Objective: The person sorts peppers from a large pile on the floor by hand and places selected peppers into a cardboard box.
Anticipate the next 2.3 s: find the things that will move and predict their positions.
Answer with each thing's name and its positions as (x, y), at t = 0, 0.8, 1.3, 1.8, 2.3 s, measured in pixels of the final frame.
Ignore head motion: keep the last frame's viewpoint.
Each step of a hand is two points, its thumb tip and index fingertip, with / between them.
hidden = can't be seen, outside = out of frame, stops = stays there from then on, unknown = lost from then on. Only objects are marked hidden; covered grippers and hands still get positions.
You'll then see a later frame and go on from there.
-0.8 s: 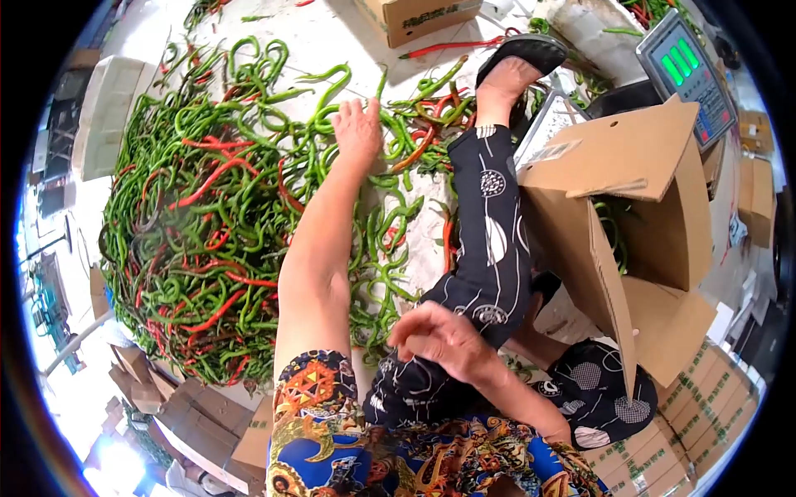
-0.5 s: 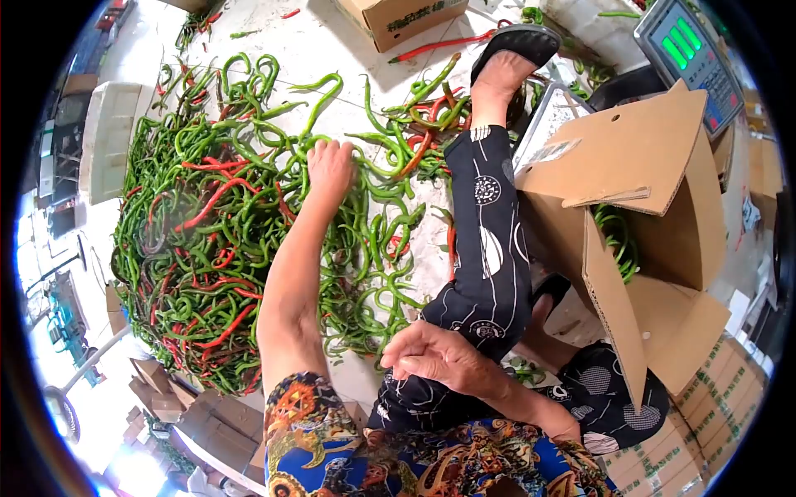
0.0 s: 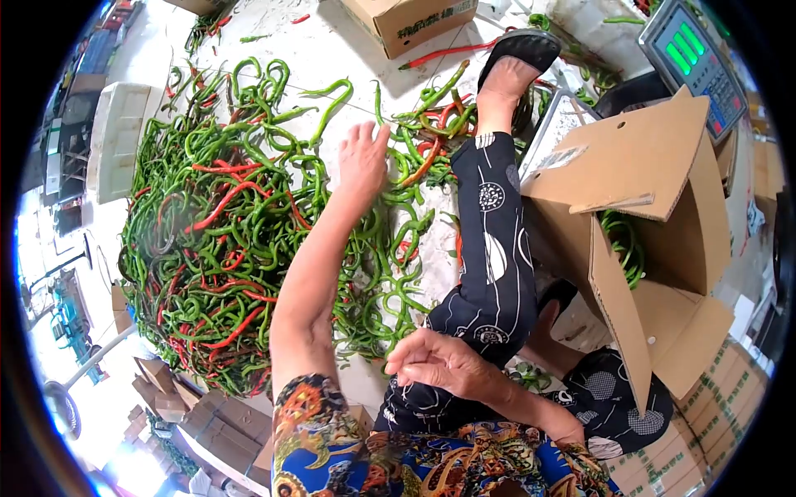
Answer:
bunch of long green peppers: (321, 122) (339, 122) (368, 192) (298, 262) (332, 423)
left hand: (376, 157)/(381, 141) (331, 132)/(324, 123) (365, 197)/(344, 175) (309, 242)/(309, 233) (328, 349)/(332, 329)
right hand: (409, 371)/(393, 359) (403, 378)/(386, 371) (397, 376)/(382, 364) (391, 359)/(377, 351) (374, 412)/(366, 365)

